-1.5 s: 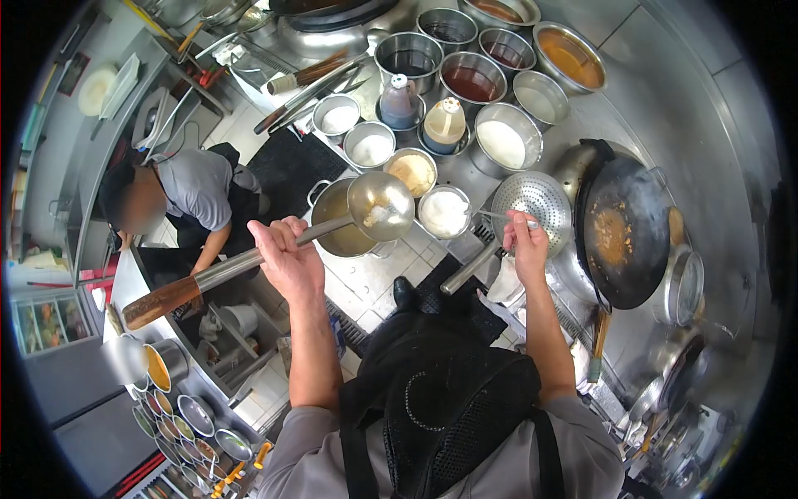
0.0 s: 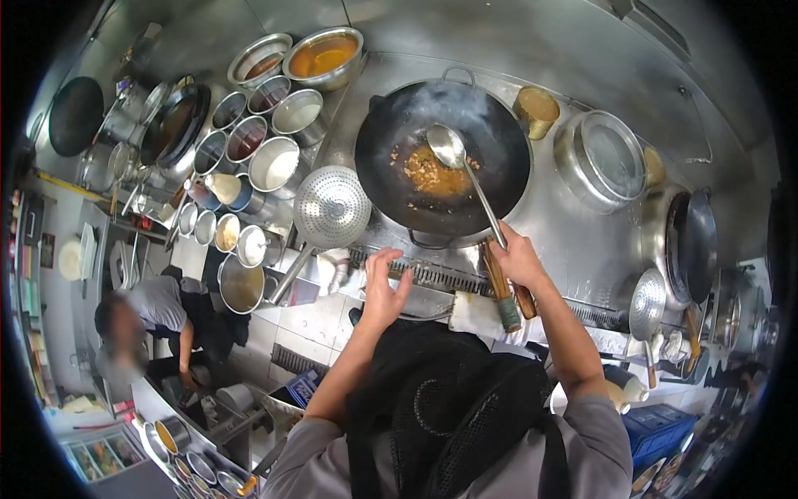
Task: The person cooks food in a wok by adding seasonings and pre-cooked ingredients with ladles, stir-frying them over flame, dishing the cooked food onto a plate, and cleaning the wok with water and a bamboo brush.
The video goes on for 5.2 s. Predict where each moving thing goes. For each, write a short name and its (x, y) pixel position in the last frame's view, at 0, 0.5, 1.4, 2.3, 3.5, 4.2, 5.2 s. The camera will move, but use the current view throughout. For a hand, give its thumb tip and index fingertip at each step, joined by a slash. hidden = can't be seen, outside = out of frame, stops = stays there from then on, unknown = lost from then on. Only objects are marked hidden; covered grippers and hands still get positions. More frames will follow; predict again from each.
long steel ladle with wooden handle: (484, 203) (480, 216) (497, 238) (465, 184) (443, 193) (495, 216) (347, 175)
left hand: (407, 273)/(396, 252) (441, 275)/(435, 242) (425, 280)/(426, 244) (424, 282)/(426, 244) (411, 281)/(418, 243) (263, 178)/(259, 166) (297, 176)/(293, 169)
right hand: (491, 248)/(493, 229) (502, 227)/(485, 231) (540, 284)/(526, 252) (484, 224)/(486, 198) (453, 234)/(464, 212) (501, 278)/(508, 249) (359, 210)/(368, 193)

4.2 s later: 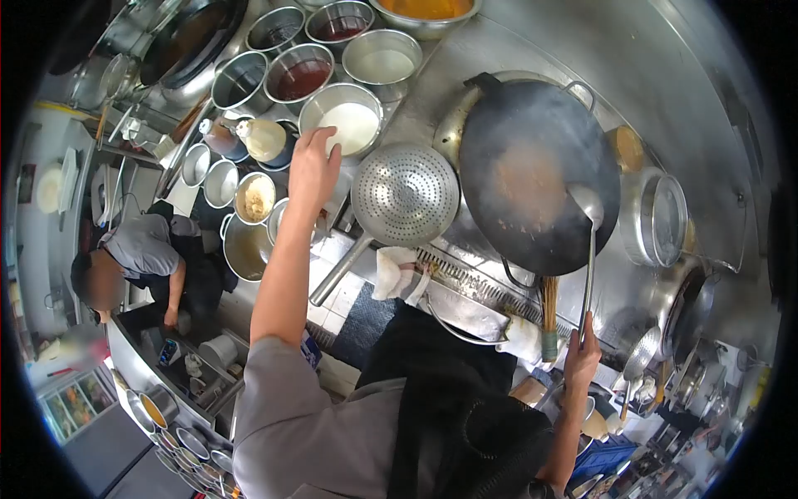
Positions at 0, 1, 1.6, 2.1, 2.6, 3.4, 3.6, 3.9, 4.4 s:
long steel ladle with wooden handle: (590, 274) (491, 203) (475, 206) (490, 215) (541, 249) (587, 276) (581, 278) (570, 286) (560, 293)
left hand: (338, 148)/(334, 128) (358, 137)/(354, 125) (402, 94)/(397, 85) (356, 86)/(349, 84) (343, 135)/(342, 131) (306, 394)/(302, 391) (331, 427)/(326, 423) (313, 488)/(317, 487) outside
right hand: (577, 334)/(592, 312) (507, 265)/(506, 232) (495, 254)/(487, 217) (511, 265)/(499, 229) (560, 297)/(549, 261) (599, 307)/(595, 285) (590, 293)/(586, 276) (582, 289)/(578, 289) (567, 318)/(572, 290)

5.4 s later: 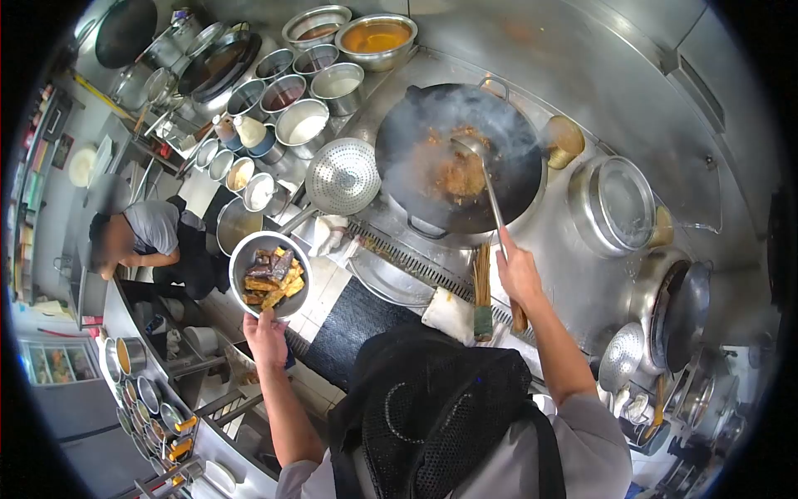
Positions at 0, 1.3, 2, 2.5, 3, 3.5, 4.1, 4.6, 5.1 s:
long steel ladle with wooden handle: (496, 218) (458, 210) (468, 190) (497, 199) (516, 208) (525, 199) (522, 208) (500, 221) (533, 235)
shallow stainless steel bowl: (269, 274) (317, 171) (326, 155) (404, 124) (451, 118) (442, 98) (375, 119) (231, 448) hidden
fried eggplant pieces: (272, 277) (321, 178) (331, 164) (399, 134) (451, 146) (448, 167) (448, 167) (439, 186) (439, 188)
left hand: (268, 308)/(263, 297) (298, 195)/(302, 184) (308, 178)/(314, 168) (377, 141)/(378, 132) (422, 131)/(425, 128) (410, 107)/(413, 98) (352, 143)/(346, 137) (241, 450)/(244, 448) (267, 371)/(270, 368)
right hand: (498, 244)/(504, 217) (460, 239)/(470, 229) (463, 229)/(472, 204) (500, 253)/(499, 222) (543, 282)/(534, 244) (552, 270)/(544, 236) (526, 248)/(534, 219) (541, 263)/(526, 236) (557, 272)/(553, 244)

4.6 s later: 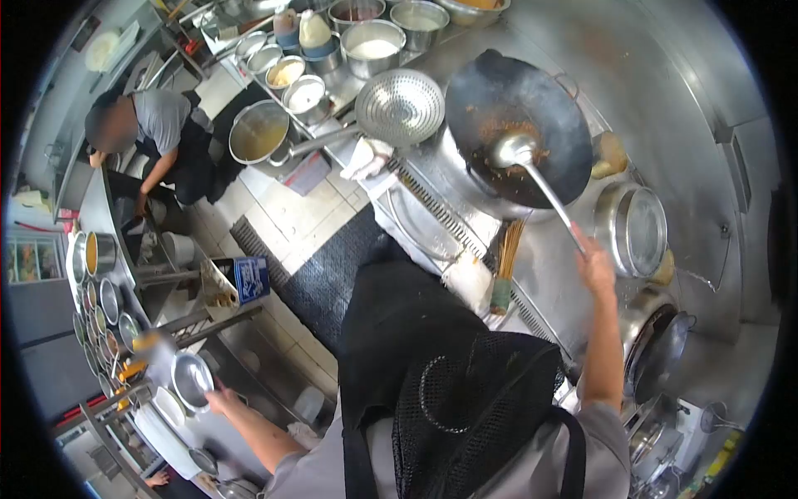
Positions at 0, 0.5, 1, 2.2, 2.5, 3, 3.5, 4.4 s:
long steel ladle with wooden handle: (555, 202) (587, 225) (561, 195) (576, 224) (545, 237) (552, 207) (570, 144) (556, 130)
black two-handled wok: (519, 131) (519, 131) (519, 131) (509, 141) (512, 146) (503, 152) (518, 136) (520, 132)
small white cloth: (367, 158) (367, 158) (388, 159) (442, 200) (465, 211) (439, 230) (469, 185) (467, 175)
fried eggplant pieces: (509, 147) (518, 148) (523, 129) (541, 137) (514, 150) (531, 137) (515, 108) (506, 105)
left hand: (202, 383)/(206, 380) (256, 296)/(258, 293) (392, 171)/(378, 153) (466, 205)/(466, 192) (474, 216)/(473, 210) (458, 228)/(459, 217) (484, 188)/(477, 176) (486, 177)/(472, 168)
right hand: (579, 254)/(576, 223) (600, 265)/(603, 239) (559, 234)/(567, 208) (572, 299)/(584, 276) (557, 305)/(562, 277) (561, 267)/(569, 240) (559, 199)/(574, 180) (547, 181)/(561, 161)

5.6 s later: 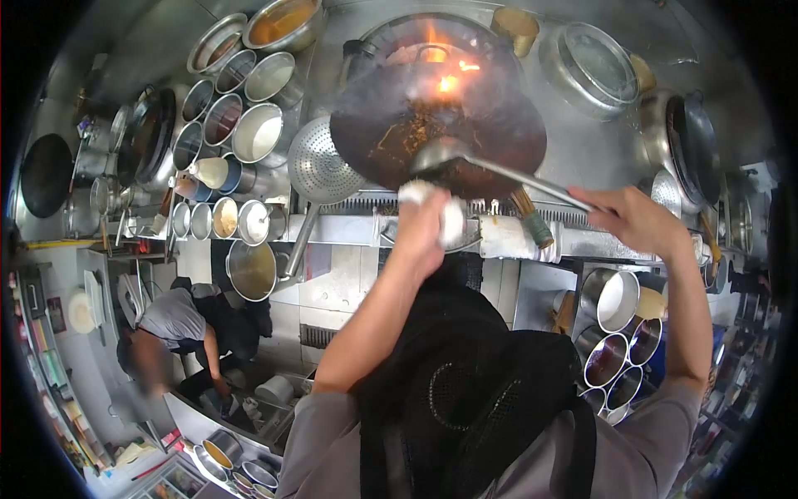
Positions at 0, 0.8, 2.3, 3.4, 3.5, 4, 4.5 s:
long steel ladle with wooden handle: (530, 182) (524, 93) (536, 133) (506, 125) (502, 125) (406, 227) outside
black two-handled wok: (438, 131) (427, 80) (434, 109) (421, 95) (421, 90) stops
small white cloth: (430, 207) (417, 227) (397, 223) (404, 192) (404, 178) (389, 253) (424, 439)
fried eggplant pieces: (426, 128) (416, 42) (462, 18) (416, 23) (416, 35) (299, 237) (340, 496)
left hand: (445, 205)/(446, 202) (434, 213)/(412, 190) (413, 215)/(396, 194) (412, 188)/(397, 171) (415, 172)/(404, 157) (375, 236)/(380, 233) (409, 449)/(410, 436)
right hand: (588, 222)/(571, 194) (531, 176)/(548, 138) (567, 180)/(544, 154) (555, 191)/(529, 148) (555, 194)/(529, 148) (494, 228)/(446, 208) (359, 497)/(347, 490)

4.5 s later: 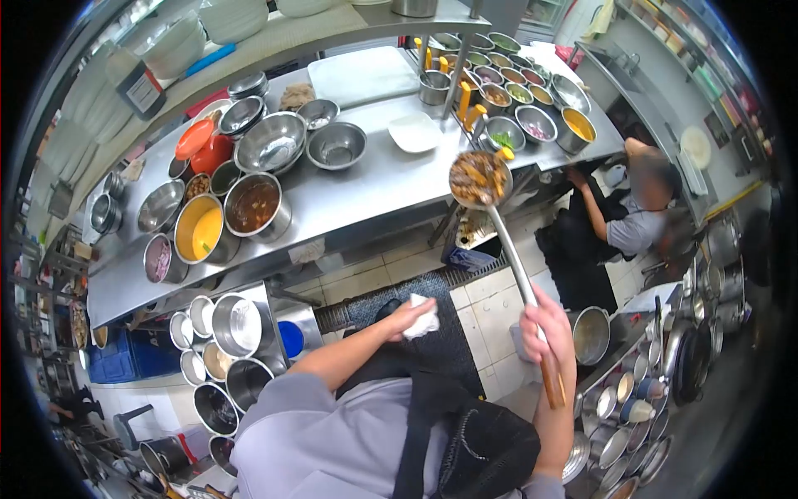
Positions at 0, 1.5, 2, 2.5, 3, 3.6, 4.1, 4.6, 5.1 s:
long steel ladle with wooden handle: (515, 264) (448, 151) (452, 145) (446, 147) (443, 146) (512, 210) outside outside outside
small white cloth: (421, 317) (396, 232) (389, 235) (397, 228) (401, 225) (434, 249) (509, 400) (546, 448) (543, 447)
fried eggplant pieces: (479, 178) (417, 133) (415, 135) (415, 135) (415, 135) (415, 135) (415, 135) hidden hidden
left hand: (434, 300)/(437, 312) (404, 214)/(407, 226) (397, 217)/(401, 228) (403, 209)/(407, 222) (407, 207)/(411, 217) (447, 238)/(450, 245) (515, 405)/(519, 400) (542, 454)/(555, 446) (539, 449)/(551, 446)
right hand: (529, 311)/(526, 283) (449, 172)/(457, 159) (455, 165)/(462, 153) (452, 171)/(459, 157) (451, 179)/(456, 154) (522, 248)/(511, 226) outside outside outside

